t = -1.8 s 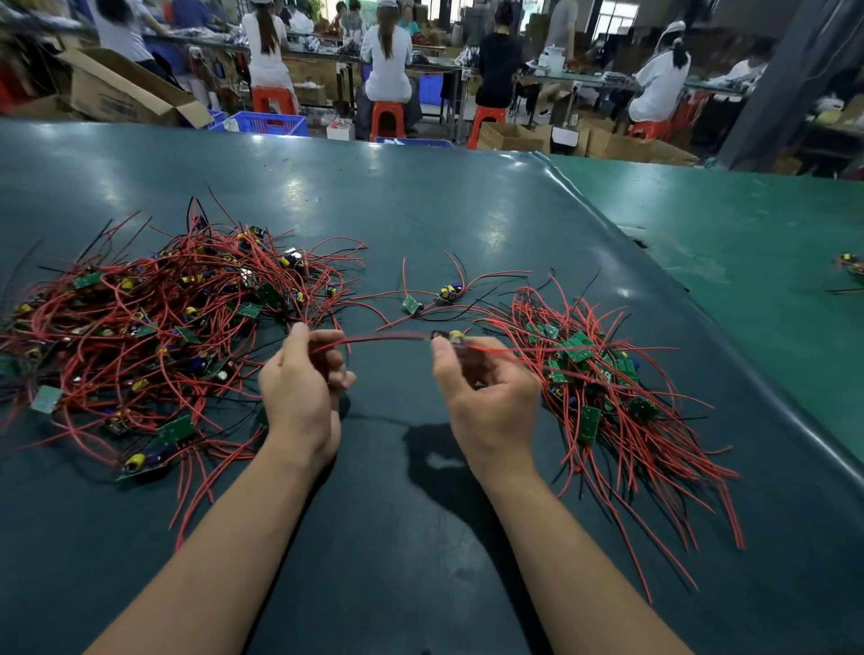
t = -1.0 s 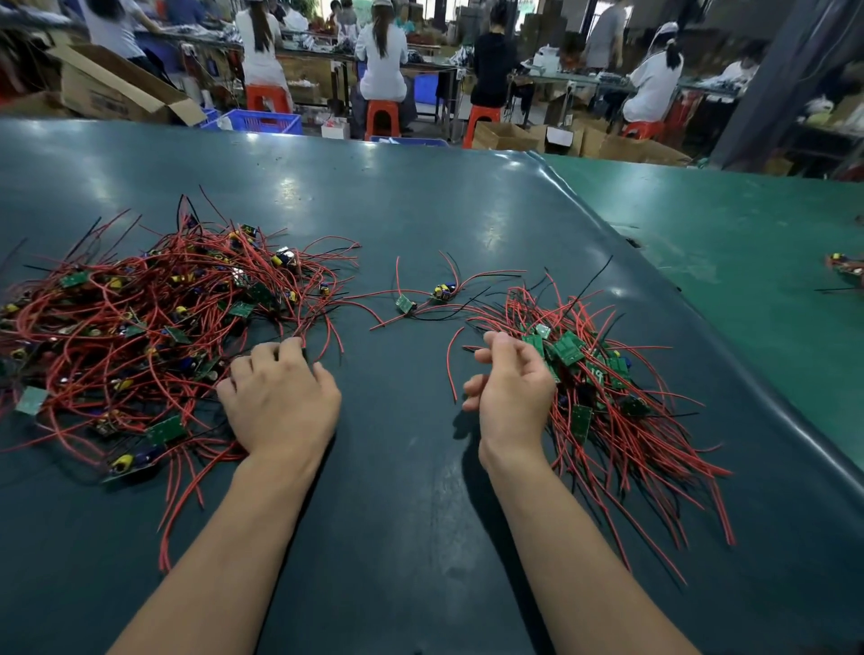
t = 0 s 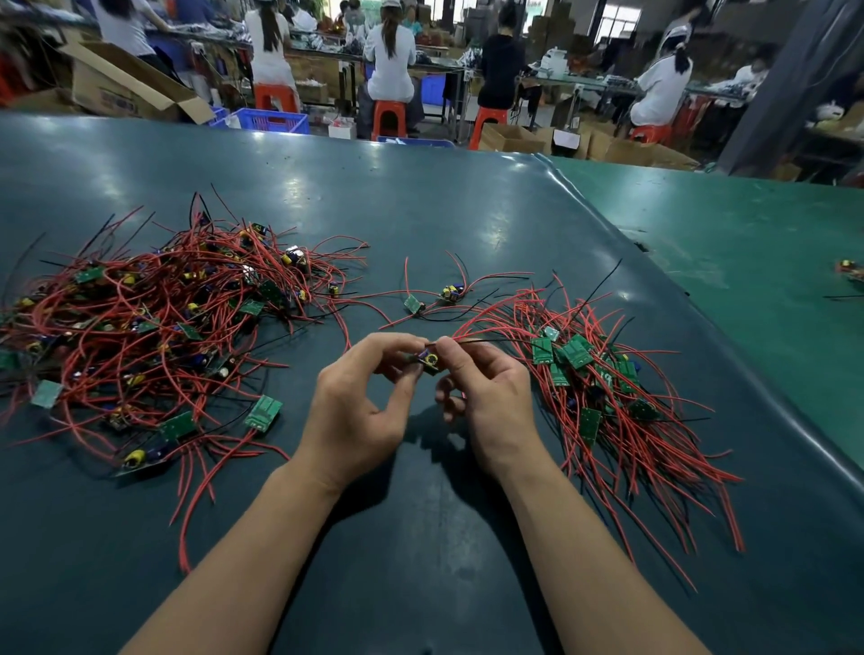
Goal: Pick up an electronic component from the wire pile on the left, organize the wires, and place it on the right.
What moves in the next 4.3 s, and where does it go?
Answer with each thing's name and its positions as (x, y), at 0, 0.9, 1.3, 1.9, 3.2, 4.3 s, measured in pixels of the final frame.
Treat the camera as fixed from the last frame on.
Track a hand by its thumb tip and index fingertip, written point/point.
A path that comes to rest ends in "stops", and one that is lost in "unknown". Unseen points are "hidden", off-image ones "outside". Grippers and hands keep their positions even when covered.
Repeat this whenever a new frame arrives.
small green circuit board with red and black wires: (427, 358) (424, 356) (424, 364) (416, 361) (391, 380) (424, 363)
left hand: (418, 367)/(422, 346) (410, 351)/(412, 348) (431, 380)/(420, 361) (426, 373)/(414, 361) (383, 358)/(420, 373) (428, 372)/(430, 371)
right hand: (439, 342)/(436, 353) (451, 344)/(452, 337) (433, 350)/(431, 352) (514, 336)/(508, 316) (415, 361)/(404, 356) (428, 349)/(421, 358)

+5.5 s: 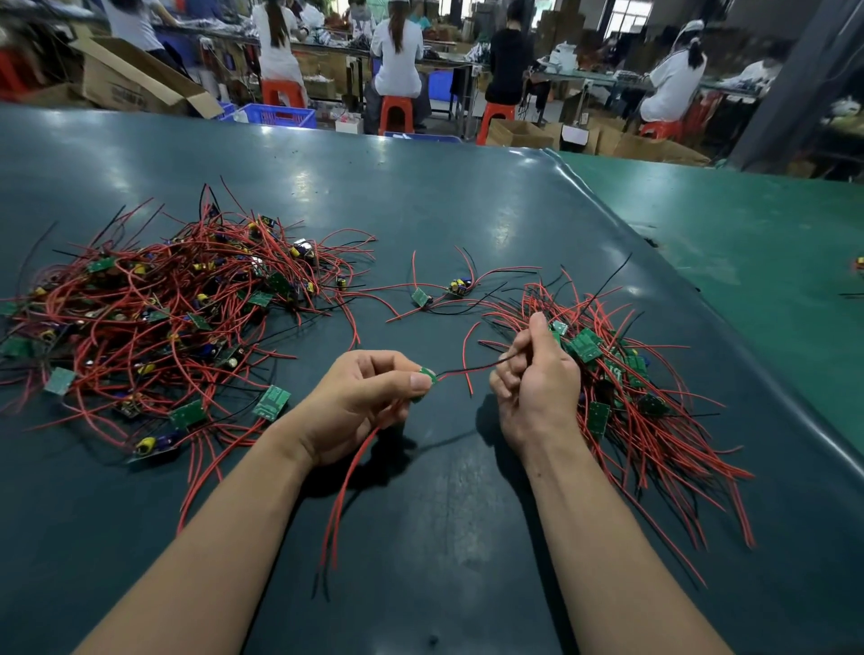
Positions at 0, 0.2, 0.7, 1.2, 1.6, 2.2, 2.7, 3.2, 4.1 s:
small green circuit board with red and black wires: (425, 374) (425, 355) (427, 359) (467, 348) (550, 318) (622, 297) (622, 297) (588, 301) (564, 340)
left hand: (428, 387)/(418, 391) (429, 367)/(431, 366) (421, 358)/(441, 351) (400, 347)/(427, 341) (356, 332)/(376, 316) (360, 338)/(382, 319) (364, 342)/(385, 324) (365, 342)/(386, 325) (355, 350)/(359, 334)
right hand: (535, 312)/(513, 337) (476, 322)/(445, 335) (472, 325)/(455, 352) (440, 347)/(434, 380) (526, 307)/(515, 337) (540, 335)/(529, 338) (611, 306)/(668, 289) (594, 316)/(605, 296) (518, 351)/(508, 337)

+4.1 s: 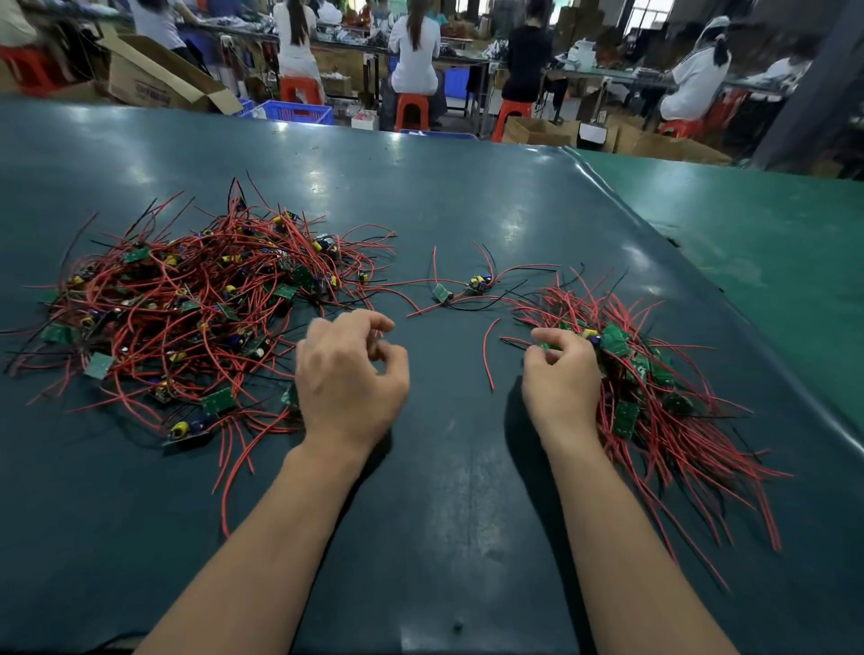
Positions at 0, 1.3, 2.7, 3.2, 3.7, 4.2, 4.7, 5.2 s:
small green circuit board with red and black wires: (290, 396) (445, 353) (409, 315) (417, 333) (406, 347) (441, 386) (440, 402) (441, 404)
left hand: (381, 343)/(384, 327) (452, 341)/(445, 354) (411, 319)/(406, 305) (413, 310)/(435, 329) (415, 317)/(421, 330) (466, 359)/(458, 376) (473, 380)/(456, 395) (473, 382)/(457, 397)
right hand: (540, 348)/(530, 334) (453, 355)/(456, 349) (528, 324)/(506, 345) (476, 333)/(447, 346) (496, 330)/(469, 334) (456, 349)/(445, 362) (502, 320)/(493, 332) (544, 314)/(532, 325)

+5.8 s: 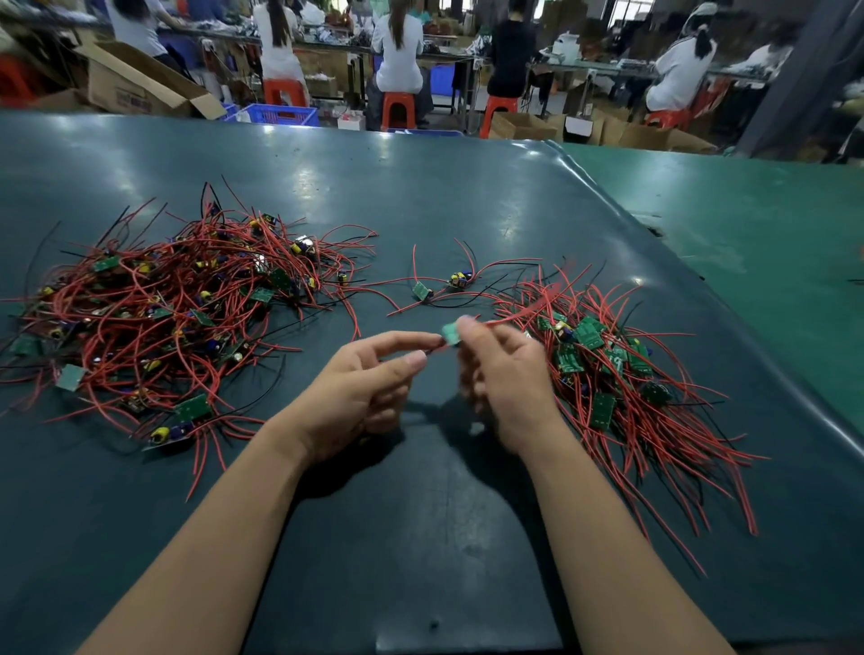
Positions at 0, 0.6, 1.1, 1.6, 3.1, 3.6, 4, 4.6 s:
small green circuit board with red and black wires: (452, 334) (594, 321) (582, 336) stops
small green circuit board with red and black wires: hidden hidden hidden hidden (447, 334) (419, 334) stops
left hand: (419, 351)/(442, 341) (348, 318)/(361, 304) (377, 328)/(377, 338) (270, 362)/(272, 333) (433, 349)/(431, 349) (429, 336)/(427, 355) (415, 346)/(409, 334) (432, 351)/(423, 332)
right hand: (460, 319)/(466, 351) (575, 326)/(570, 326) (488, 327)/(482, 332) (458, 337)/(452, 345) (462, 324)/(465, 321) (429, 350)/(437, 342) (441, 346)/(452, 338) (447, 329)/(436, 334)

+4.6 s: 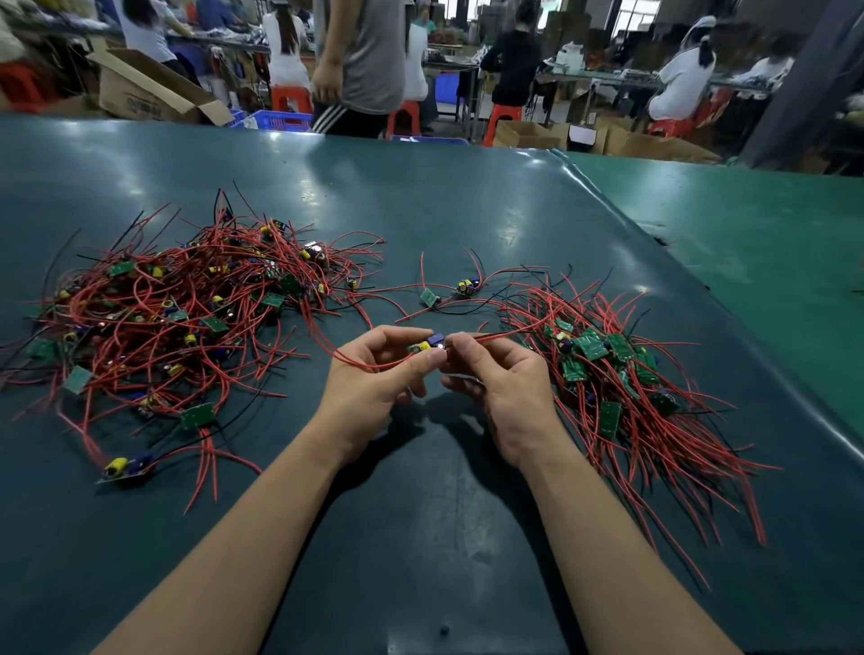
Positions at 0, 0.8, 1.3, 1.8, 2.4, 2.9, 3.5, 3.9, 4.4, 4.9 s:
small green circuit board with red and black wires: (429, 346) (429, 350) (405, 325) (415, 356) (436, 406) (435, 413) (436, 419) (436, 423) (438, 399) (430, 371)
left hand: (443, 358)/(434, 339) (443, 362)/(437, 347) (412, 329)/(402, 319) (419, 336)/(427, 352) (458, 380)/(458, 414) (456, 387)/(461, 422) (458, 394)/(458, 429) (462, 399)/(459, 432) (459, 373)/(465, 399) (440, 343)/(455, 361)
right hand: (457, 337)/(446, 342) (538, 329)/(523, 311) (521, 325)/(524, 313) (462, 330)/(443, 347) (463, 337)/(474, 331) (483, 325)/(500, 314) (500, 326)/(514, 335) (506, 320)/(505, 320) (445, 346)/(430, 364) (509, 314)/(501, 318)

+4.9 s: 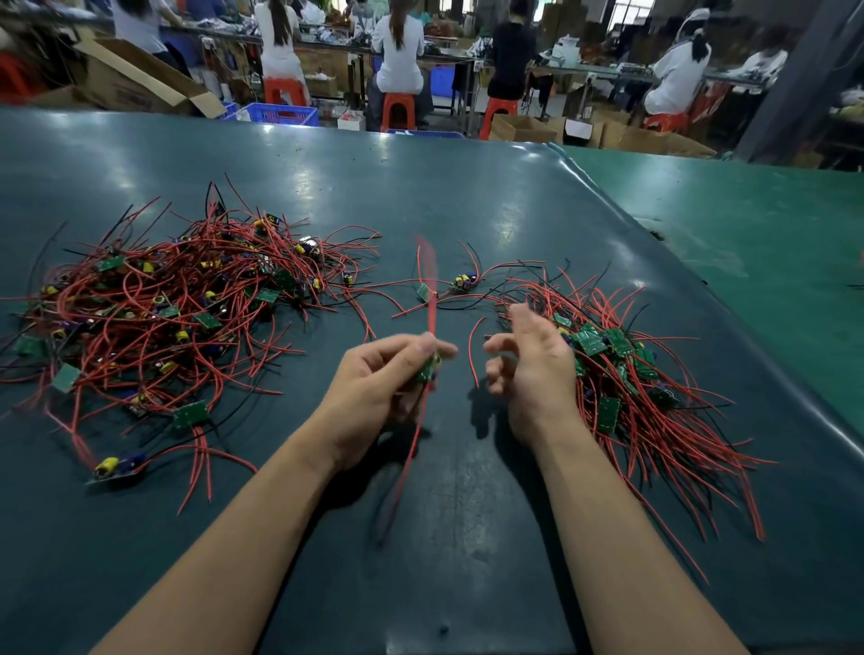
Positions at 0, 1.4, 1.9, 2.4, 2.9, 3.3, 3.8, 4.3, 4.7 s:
small green circuit board with red and black wires: (428, 367) (413, 334) (435, 350) (426, 343) (402, 326) (418, 361) (572, 336) stops
left hand: (439, 339)/(453, 357) (402, 346)/(410, 323) (444, 366)/(433, 347) (432, 360)/(410, 342) (400, 335)/(382, 313) (413, 338)/(407, 348) (393, 323)/(410, 341) (401, 324)/(400, 337) (260, 306)/(254, 301)
right hand: (508, 309)/(500, 313) (437, 340)/(422, 343) (451, 332)/(448, 339) (535, 327)/(522, 327) (539, 301)/(482, 310) (420, 373)/(423, 368) (545, 325)/(521, 344) (466, 348)/(457, 372) (460, 351)/(453, 377)

